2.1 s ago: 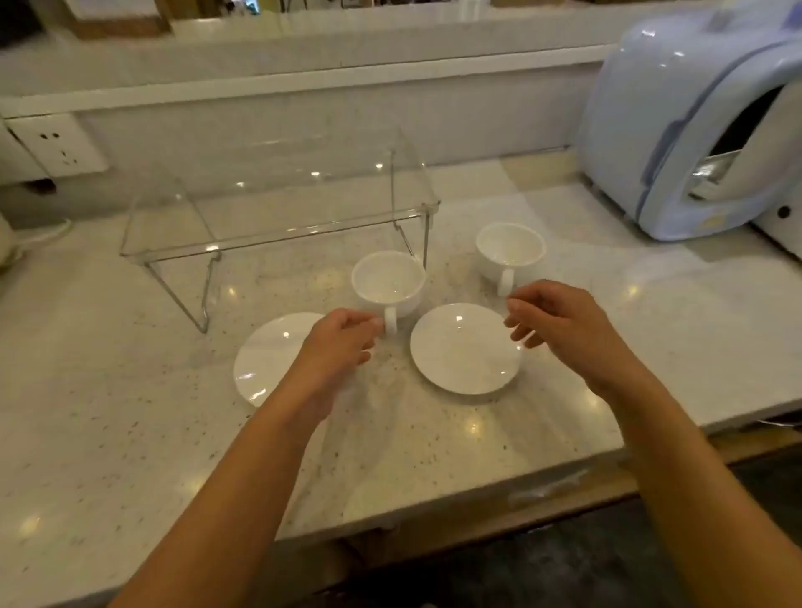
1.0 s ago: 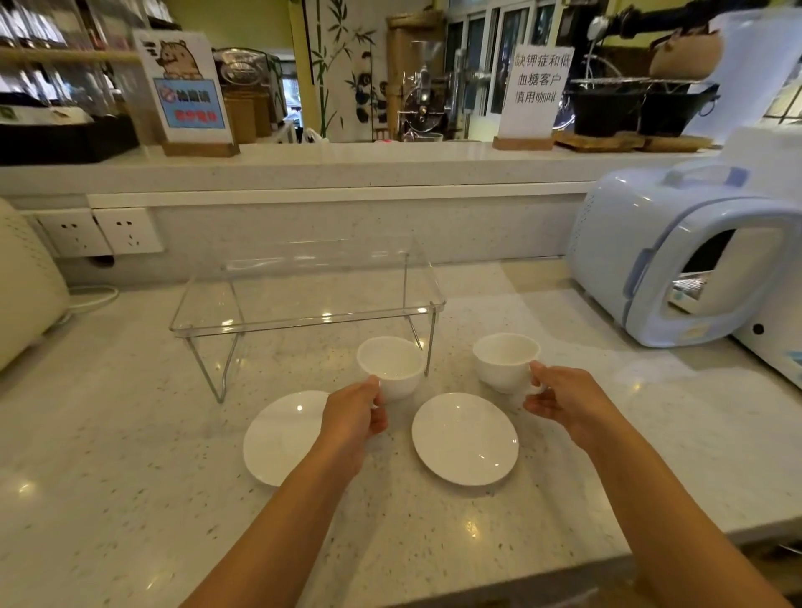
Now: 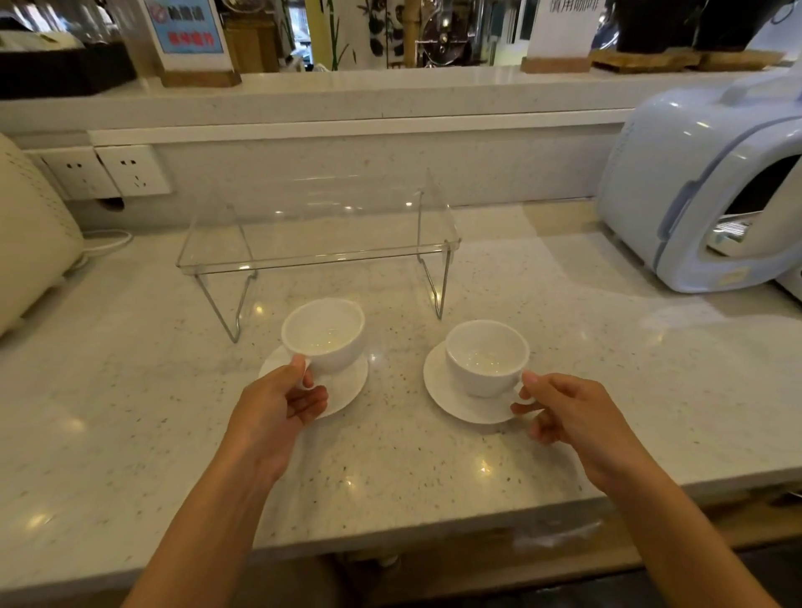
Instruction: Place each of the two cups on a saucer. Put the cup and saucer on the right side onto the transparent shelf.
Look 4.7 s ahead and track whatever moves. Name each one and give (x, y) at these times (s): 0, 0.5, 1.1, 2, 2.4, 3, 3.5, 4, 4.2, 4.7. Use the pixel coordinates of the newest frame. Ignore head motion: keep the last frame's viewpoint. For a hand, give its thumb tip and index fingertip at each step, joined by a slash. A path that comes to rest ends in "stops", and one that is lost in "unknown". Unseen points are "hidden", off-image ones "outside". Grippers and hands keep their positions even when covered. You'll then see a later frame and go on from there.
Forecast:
white cup: (325, 335) (303, 352) stops
white cup: (486, 356) (486, 360) (483, 360) (482, 359) (483, 358) (502, 337) (403, 213) (287, 186) (272, 188) (267, 192)
white saucer: (476, 382) (476, 382) (476, 382) (476, 382) (480, 382) (492, 369) (399, 253) (293, 220) (279, 218) (274, 219)
left hand: (305, 357)/(313, 380) (285, 374)/(299, 397) (286, 379)/(296, 394) (371, 347)/(377, 357) (460, 351)/(447, 367) (463, 325)/(454, 340) (356, 193)/(361, 221) (249, 164)/(248, 187) (239, 164)/(222, 187) (228, 166)/(224, 191)
right hand: (525, 372)/(513, 393) (519, 383)/(509, 403) (518, 389)/(501, 404) (546, 373)/(533, 377) (524, 343)/(511, 365) (551, 329)/(532, 340) (452, 203)/(441, 231) (317, 176)/(323, 199) (301, 181)/(310, 201) (291, 178)/(307, 203)

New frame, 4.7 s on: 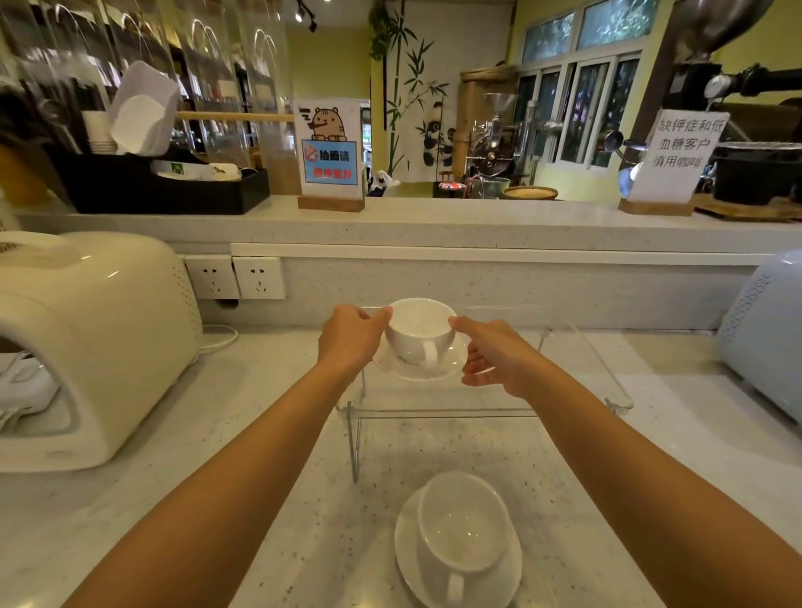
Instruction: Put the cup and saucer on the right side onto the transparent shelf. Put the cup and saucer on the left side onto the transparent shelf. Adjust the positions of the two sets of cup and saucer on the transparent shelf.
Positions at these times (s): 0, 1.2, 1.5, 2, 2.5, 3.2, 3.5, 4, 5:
white cup: (462, 525) (461, 527) (465, 531) (571, 494) (554, 345) (538, 328) stops
white saucer: (457, 555) (460, 562) (465, 566) (573, 536) (562, 380) (548, 356) (545, 355) (555, 360) (555, 360)
left hand: (388, 303)/(384, 329) (413, 496)/(406, 516) (423, 507)/(422, 533) (509, 486)/(508, 503) (516, 337)/(494, 348) (511, 306)/(494, 321) (507, 307)/(492, 325) (511, 307)/(495, 324) (424, 534)/(379, 475)
right hand: (446, 319)/(453, 340) (500, 511)/(497, 539) (500, 516)/(493, 544) (622, 468)/(604, 473) (594, 321)/(582, 344) (563, 313)/(558, 326) (561, 311)/(557, 327) (578, 297)/(577, 312) (478, 356)/(473, 365)

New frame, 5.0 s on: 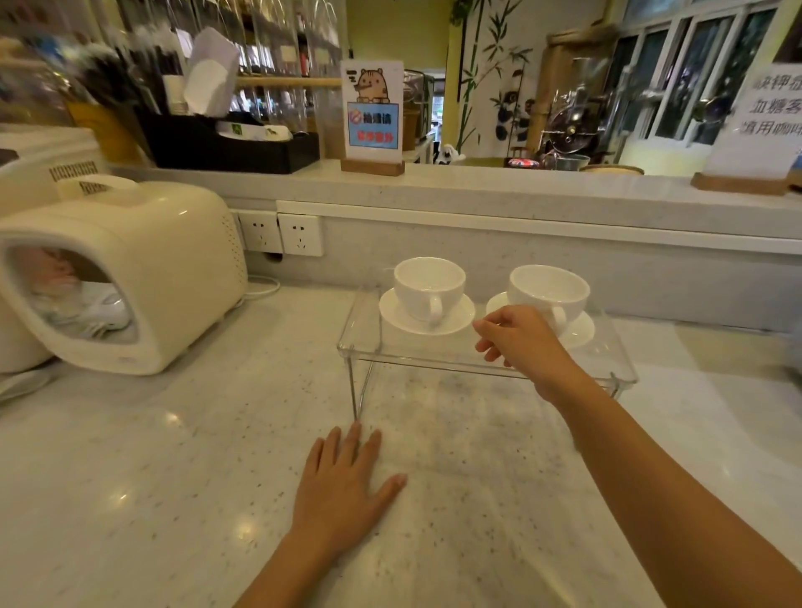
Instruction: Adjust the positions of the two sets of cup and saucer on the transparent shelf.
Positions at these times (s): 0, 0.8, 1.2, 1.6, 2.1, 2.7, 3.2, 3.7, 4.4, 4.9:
white cup: (429, 287) (428, 287) (428, 287) (409, 285) stops
white saucer: (426, 311) (425, 310) (423, 310) (407, 309) stops
right hand: (476, 316)/(473, 326) (461, 322)/(468, 319) (456, 320)/(458, 320) (450, 327)/(450, 314) (462, 320)/(457, 315) (584, 341)/(577, 337) (571, 338)/(579, 335) (590, 334)/(591, 327) (573, 339)/(582, 330) (589, 348)/(584, 339)

